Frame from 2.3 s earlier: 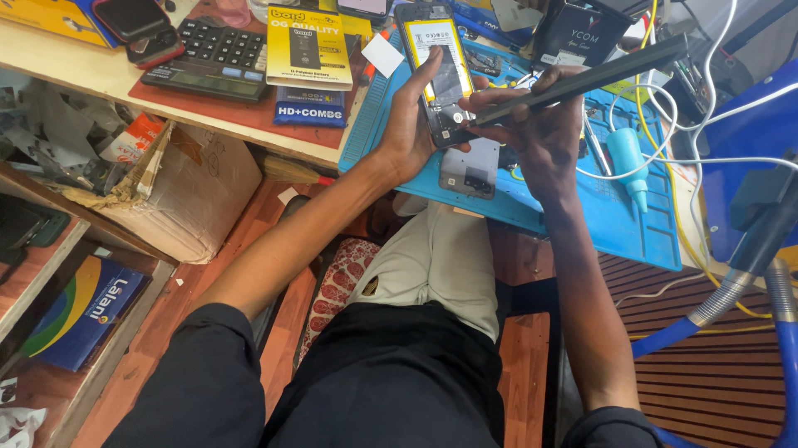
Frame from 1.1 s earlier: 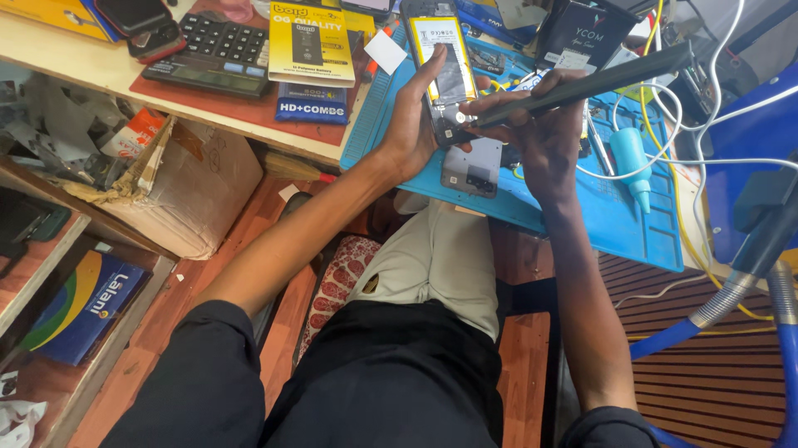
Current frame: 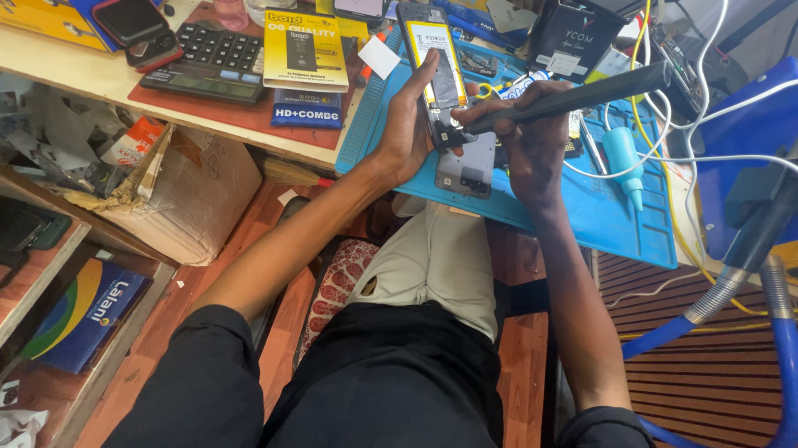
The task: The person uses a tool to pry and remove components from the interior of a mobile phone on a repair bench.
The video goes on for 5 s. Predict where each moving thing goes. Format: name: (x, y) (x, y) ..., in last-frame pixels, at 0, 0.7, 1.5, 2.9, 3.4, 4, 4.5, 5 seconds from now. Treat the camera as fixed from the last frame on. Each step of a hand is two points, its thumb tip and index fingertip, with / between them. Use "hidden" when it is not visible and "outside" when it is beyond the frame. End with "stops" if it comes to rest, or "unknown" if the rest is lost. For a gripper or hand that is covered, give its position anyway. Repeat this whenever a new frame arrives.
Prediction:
opened phone with yellow-edged battery: (436, 72) (438, 75) (400, 59) (398, 66) (399, 64) (398, 65) (396, 71) (436, 68)
dark grey electric screwdriver: (567, 100) (563, 99) (456, 134) (470, 158) (459, 164) (466, 160) (451, 177) (511, 92)
left hand: (423, 54)/(465, 73) (425, 54)/(468, 74) (384, 50)/(423, 52) (379, 49)/(419, 53) (380, 51)/(422, 57) (381, 48)/(424, 54) (378, 52)/(422, 59) (423, 56)/(477, 67)
right hand: (501, 117)/(525, 102) (500, 117)/(525, 104) (470, 153)/(471, 135) (478, 169)/(467, 148) (465, 178)/(465, 158) (481, 172)/(470, 148) (473, 189)/(463, 164) (491, 116)/(498, 108)

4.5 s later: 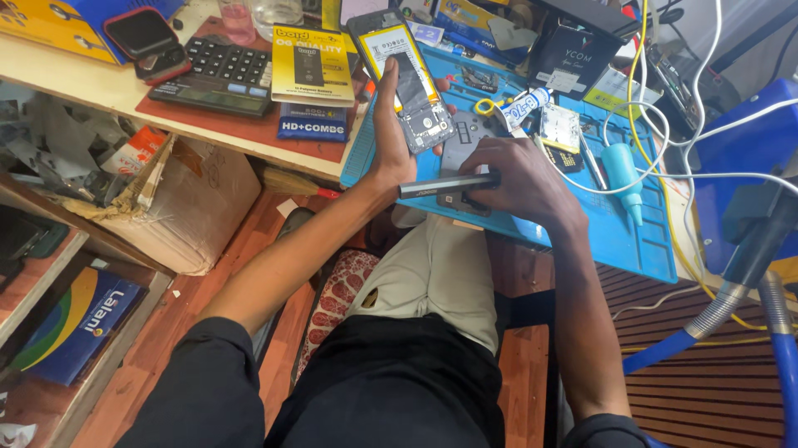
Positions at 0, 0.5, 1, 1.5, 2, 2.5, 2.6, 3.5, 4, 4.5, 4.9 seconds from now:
opened phone with yellow-edged battery: (401, 81) (441, 78) (443, 81) (447, 82) (451, 84) (452, 85) (451, 85) (450, 77) (440, 81) stops
dark grey electric screwdriver: (454, 184) (514, 102) (509, 112) (500, 121) (505, 93) (504, 96) (502, 97) (504, 82) (591, 103) (588, 113) (584, 112)
left hand: (385, 62)/(427, 70) (430, 67)/(481, 78) (426, 68)/(475, 81) (433, 74)/(481, 84) (435, 75)/(485, 90) (434, 76)/(485, 87) (434, 75)/(481, 86) (433, 65)/(482, 81) (417, 57)/(476, 87) (418, 62)/(474, 96) (423, 55)/(477, 101)
right hand: (476, 196)/(466, 172) (494, 126)/(500, 118) (490, 130)/(496, 121) (489, 135)/(500, 123) (490, 137)/(489, 130) (491, 140)/(489, 132) (490, 139)/(488, 130) (492, 135)/(488, 124) (551, 107)/(563, 96) (524, 122)/(550, 107) (518, 119)/(543, 115)

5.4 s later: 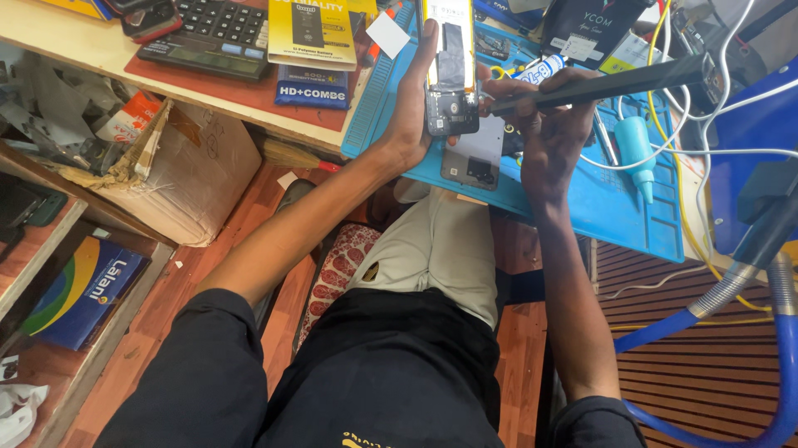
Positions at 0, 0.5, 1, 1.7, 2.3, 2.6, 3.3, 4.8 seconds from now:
opened phone with yellow-edged battery: (449, 55) (450, 58) (455, 55) (458, 55) (438, 50) (419, 47) (432, 54) (459, 66)
dark grey electric screwdriver: (598, 87) (597, 87) (598, 89) (602, 92) (607, 53) (501, 140) (476, 155) (487, 101)
left hand: (425, 22)/(484, 75) (425, 22)/(485, 77) (428, 18)/(487, 73) (430, 16)/(490, 74) (409, 22)/(467, 43) (392, 24)/(447, 34) (398, 20)/(459, 41) (431, 29)/(499, 72)
right hand: (523, 99)/(551, 90) (522, 100)/(549, 91) (519, 100)/(549, 93) (521, 102)/(551, 96) (541, 99)/(550, 87) (504, 157)/(514, 148) (491, 179)/(500, 152) (476, 133)/(481, 113)

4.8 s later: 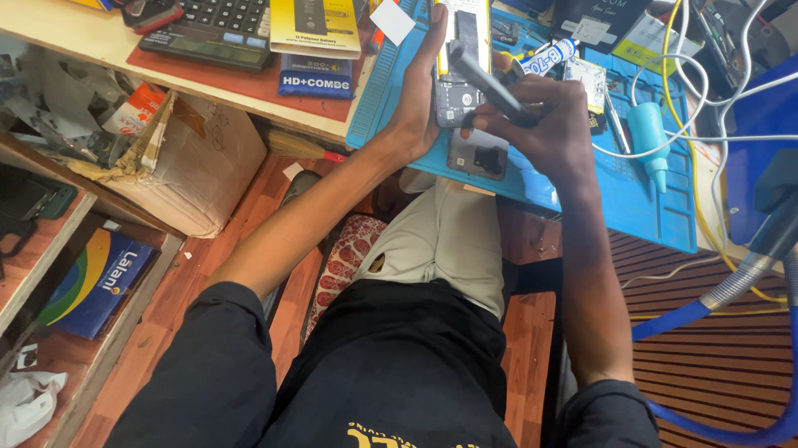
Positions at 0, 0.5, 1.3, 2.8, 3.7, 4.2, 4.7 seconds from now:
dark grey electric screwdriver: (491, 88) (500, 78) (485, 71) (505, 66) (503, 69) (500, 65) (507, 67)
left hand: (433, 12)/(505, 58) (436, 6)/(499, 46) (438, 12)/(498, 63) (462, 32)/(485, 36) (464, 39)/(485, 41) (463, 38)/(485, 35) (467, 35)/(482, 34)
right hand: (480, 122)/(485, 101) (484, 127)/(485, 106) (481, 118)/(478, 103) (482, 117)/(487, 114) (480, 122)/(483, 119) (481, 117)/(482, 116) (485, 122)/(488, 112)

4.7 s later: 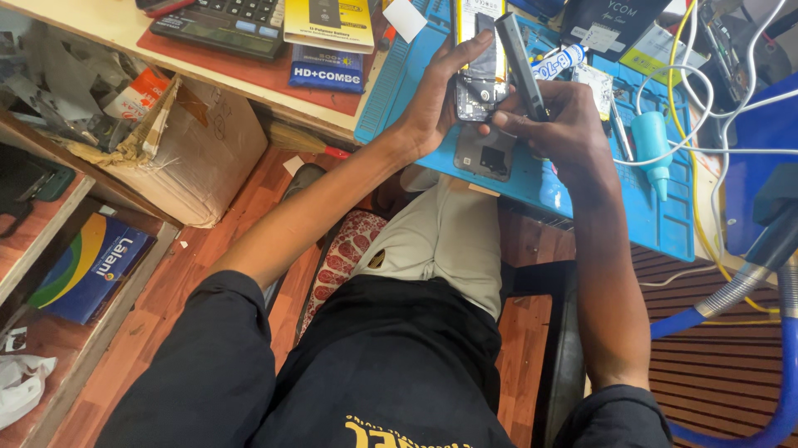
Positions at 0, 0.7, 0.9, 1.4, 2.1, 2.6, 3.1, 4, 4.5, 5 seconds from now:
dark grey electric screwdriver: (521, 68) (519, 69) (519, 68) (548, 45) (649, 61) (652, 76) (640, 78) (621, 81) (616, 79) (615, 72)
left hand: (484, 35)/(496, 35) (484, 37)/(496, 36) (476, 35)/(502, 41) (488, 59)/(499, 40) (492, 97)/(497, 40) (489, 93)/(482, 17) (491, 97)/(480, 16) stops
right hand: (497, 122)/(500, 113) (497, 124)/(499, 113) (498, 126)/(501, 110) (522, 96)/(518, 79) (609, 67)/(632, 37) (591, 78)/(615, 57) (570, 84)/(603, 60) (548, 90)/(578, 75) (539, 88)/(571, 73) (538, 87)/(571, 73)

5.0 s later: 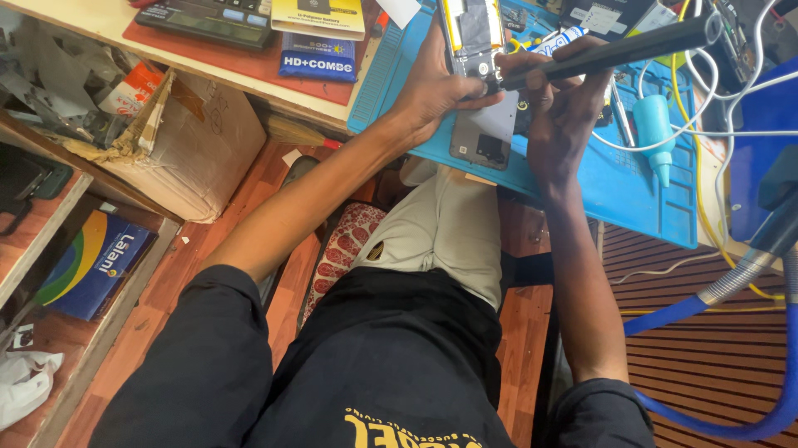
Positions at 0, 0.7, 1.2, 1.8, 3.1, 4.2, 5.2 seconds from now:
opened phone with yellow-edged battery: (474, 32) (443, 24) (436, 24) (426, 15) (417, 13) (480, 87) (474, 95)
dark grey electric screwdriver: (611, 55) (584, 38) (466, 93) (453, 84) (444, 85) (571, 7) (529, 13)
left hand: (482, 90)/(474, 6) (463, 26)/outside (424, 5)/outside outside/(432, 2) outside (469, 18)/(530, 1) (467, 20)/(527, 76)
right hand: (532, 73)/(566, 57) (534, 83)/(545, 63) (462, 139)/(472, 114) (464, 125)/(470, 110) (454, 126)/(458, 110) (540, 27)/(549, 22) (530, 37)/(539, 19)

